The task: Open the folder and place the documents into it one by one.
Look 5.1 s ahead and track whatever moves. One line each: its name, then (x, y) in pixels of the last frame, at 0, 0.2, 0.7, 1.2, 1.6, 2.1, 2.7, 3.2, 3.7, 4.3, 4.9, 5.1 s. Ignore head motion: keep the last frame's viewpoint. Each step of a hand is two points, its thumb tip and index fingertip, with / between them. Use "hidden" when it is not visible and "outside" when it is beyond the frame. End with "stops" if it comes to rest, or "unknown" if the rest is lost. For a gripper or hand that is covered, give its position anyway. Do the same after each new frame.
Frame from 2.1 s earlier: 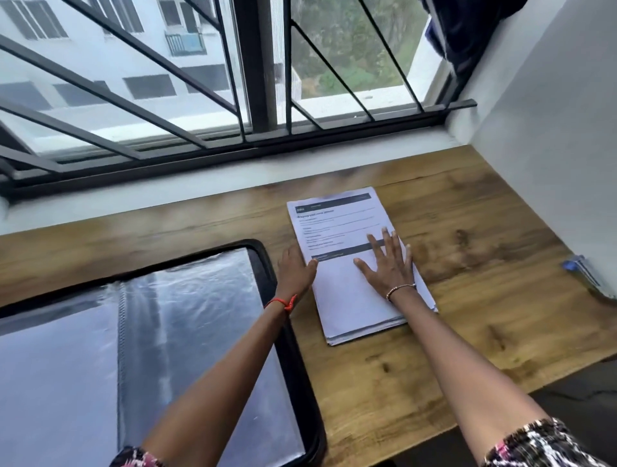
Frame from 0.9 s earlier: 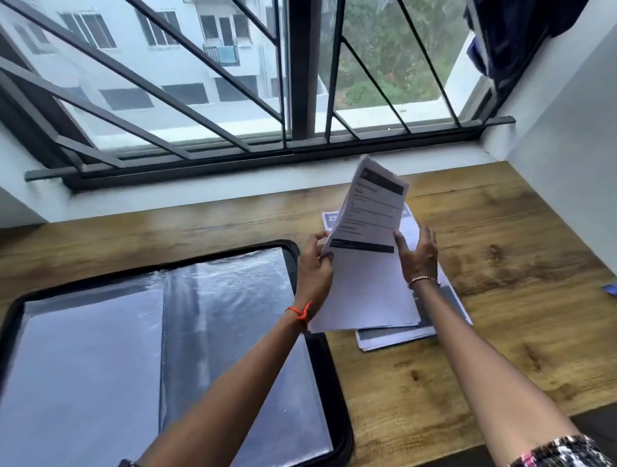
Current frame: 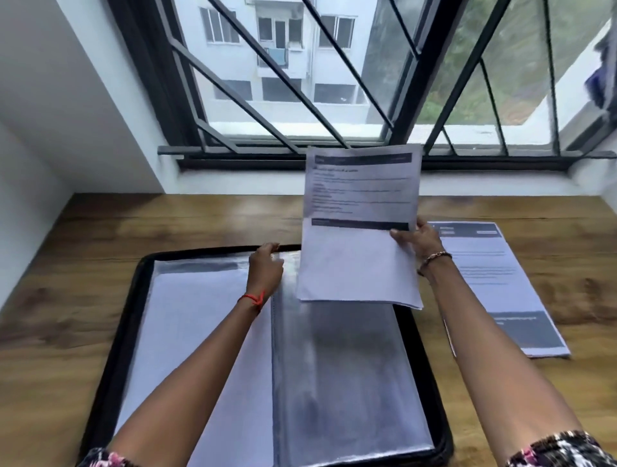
printed document with two thin dark bands: (360, 229) (371, 223) (367, 222) (377, 198) (355, 156) (318, 165) (302, 187) (300, 189) (302, 190) (316, 220) (322, 246) (320, 247)
left hand: (280, 259)/(279, 246) (289, 266)/(284, 254) (288, 262)/(285, 260) (297, 251)/(298, 248) (295, 260)/(298, 257) (293, 257)/(292, 253) (297, 252)/(297, 252) (357, 247)/(354, 249) (360, 240)/(362, 243) (356, 232)/(363, 235) (349, 310)/(336, 276) (341, 327)/(328, 290)
right hand: (388, 237)/(395, 220) (397, 230)/(404, 214) (389, 229)/(396, 213) (401, 211)/(411, 196) (384, 167)/(393, 150) (347, 162)/(346, 142) (327, 182)/(321, 163) (327, 189)/(326, 170) (327, 190)/(328, 173) (344, 220)/(340, 207) (329, 205)/(344, 184) (311, 203)/(304, 193)

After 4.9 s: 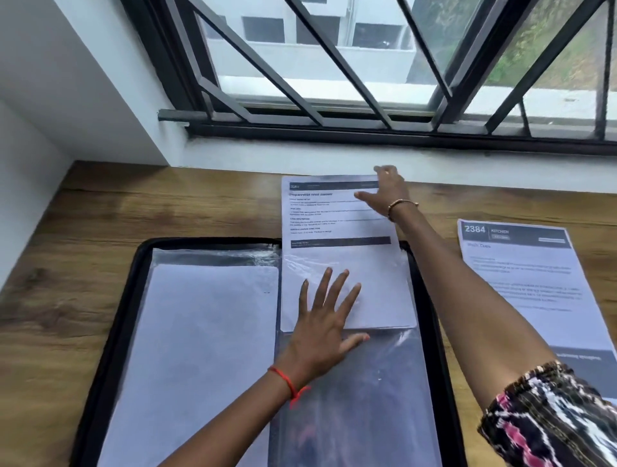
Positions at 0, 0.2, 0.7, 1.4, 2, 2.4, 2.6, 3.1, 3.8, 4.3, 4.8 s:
printed document with two thin dark bands: (341, 246) (339, 246) (347, 317) (352, 384) (355, 382) (355, 382) (355, 382) (354, 374) (248, 371) (141, 446) (204, 360)
left hand: (366, 331)/(355, 285) (353, 349)/(343, 301) (356, 345)/(345, 301) (357, 403)/(341, 345) (364, 398)/(346, 342) (363, 397)/(346, 342) (364, 398)/(346, 344) (363, 406)/(341, 341) (222, 397)/(223, 303) (49, 448)/(108, 369) (195, 334)/(175, 295)
right hand: (355, 194)/(377, 168) (333, 190)/(326, 176) (343, 217)/(334, 221) (352, 265)/(332, 245) (348, 315)/(361, 280) (381, 324)/(406, 302) (380, 332)/(403, 322) (390, 323)/(407, 302) (248, 291)/(245, 295) (140, 306)/(163, 296) (236, 347)/(244, 303)

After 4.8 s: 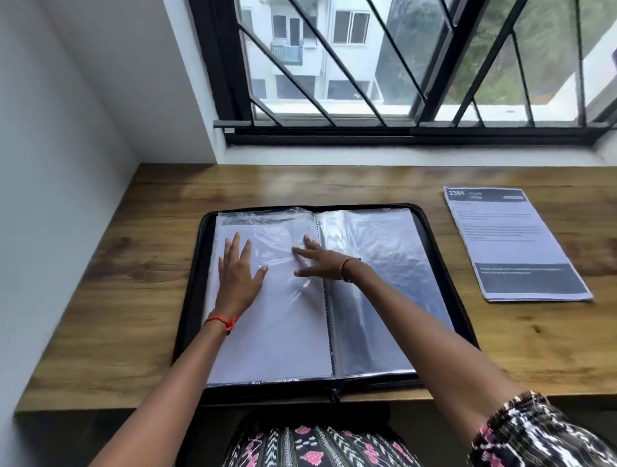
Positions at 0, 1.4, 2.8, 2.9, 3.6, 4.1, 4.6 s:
printed document headed 2384 with wide dark footer: (509, 240) (496, 255) (408, 205) (410, 204) (414, 189) (406, 143) (377, 128)
left hand: (264, 264)/(246, 237) (478, 244)/(477, 241) (332, 223)/(331, 209) (337, 225)/(332, 209) (333, 221)/(332, 218) (340, 213)/(339, 211) (343, 213)/(345, 209)
right hand: (295, 273)/(294, 248) (526, 244)/(537, 248) (436, 213)/(436, 201) (438, 211)/(438, 198) (440, 194)/(437, 188) (436, 149)/(432, 144) (402, 139)/(405, 123)

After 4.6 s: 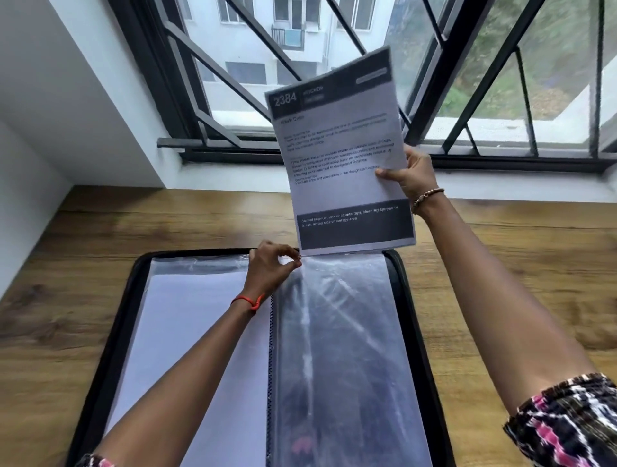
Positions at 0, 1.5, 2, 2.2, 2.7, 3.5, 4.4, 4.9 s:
printed document headed 2384 with wide dark footer: (345, 162) (297, 189) (312, 198) (321, 207) (309, 191) (307, 191) (326, 243) (330, 249)
left hand: (301, 263)/(303, 259) (355, 251)/(354, 247) (361, 248)/(363, 247) (364, 248)/(367, 247) (375, 251)/(381, 246) (380, 244)/(379, 246) (379, 244)/(383, 243) (351, 355)/(334, 302)
right hand: (374, 178)/(377, 159) (327, 194)/(319, 173) (341, 208)/(340, 192) (346, 218)/(347, 202) (337, 200)/(337, 182) (335, 198)/(333, 182) (363, 240)/(350, 235) (325, 202)/(316, 184)

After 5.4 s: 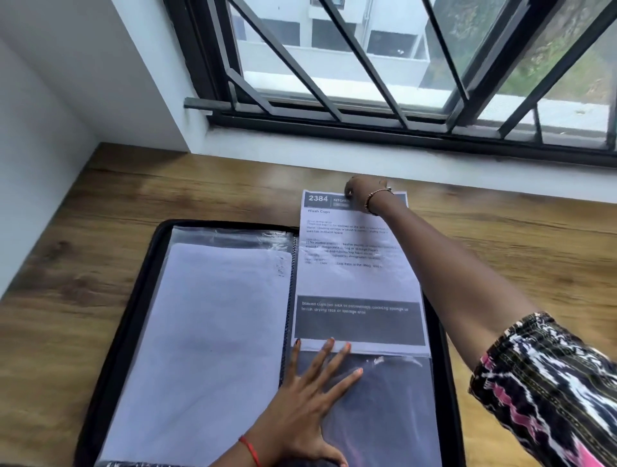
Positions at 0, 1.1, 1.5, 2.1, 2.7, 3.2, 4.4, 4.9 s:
printed document with two thin dark bands: (207, 342) (207, 342) (207, 342) (207, 342) (222, 333) (253, 347) (358, 353) (358, 353)
printed document headed 2384 with wide dark footer: (359, 266) (364, 357) (360, 357) (360, 357) (360, 357) (360, 357) hidden hidden
left hand: outside/(353, 366) (364, 431)/(358, 366) (364, 433)/(358, 370) (205, 310)/(194, 299) (157, 299)/(160, 298) (213, 311)/(244, 287) (193, 316)/(181, 291) (151, 320)/(152, 313)
right hand: (356, 200)/(348, 198) (347, 263)/(350, 248) (350, 285)/(365, 253) (268, 277)/(279, 249) (209, 314)/(230, 276) (277, 266)/(274, 265) (257, 308)/(258, 266) (204, 344)/(212, 295)

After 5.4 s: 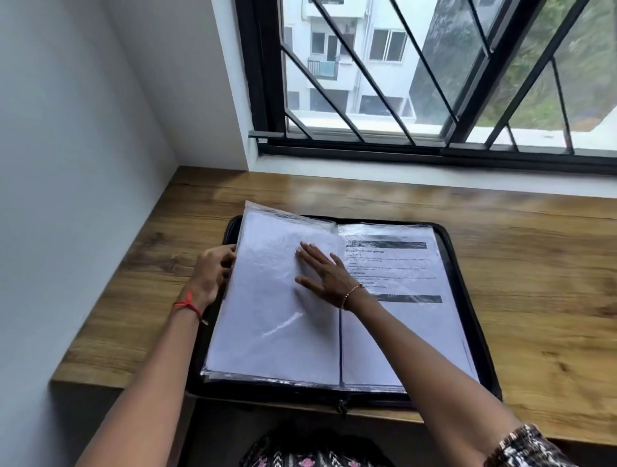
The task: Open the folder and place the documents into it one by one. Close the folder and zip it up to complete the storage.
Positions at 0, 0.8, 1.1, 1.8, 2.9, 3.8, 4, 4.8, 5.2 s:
left hand: (239, 255)/(251, 249) (377, 360)/(390, 308) (357, 311)/(349, 274) (230, 283)/(232, 288) (419, 341)/(386, 283) (414, 336)/(395, 290) (418, 335)/(393, 281) (210, 307)/(203, 302) (196, 264)/(205, 269)
right hand: (297, 277)/(298, 247) (429, 269)/(447, 252) (403, 273)/(402, 250) (323, 262)/(322, 242) (418, 278)/(421, 262) (410, 303)/(416, 273) (409, 303)/(411, 273) (277, 318)/(290, 281) (290, 291)/(303, 270)

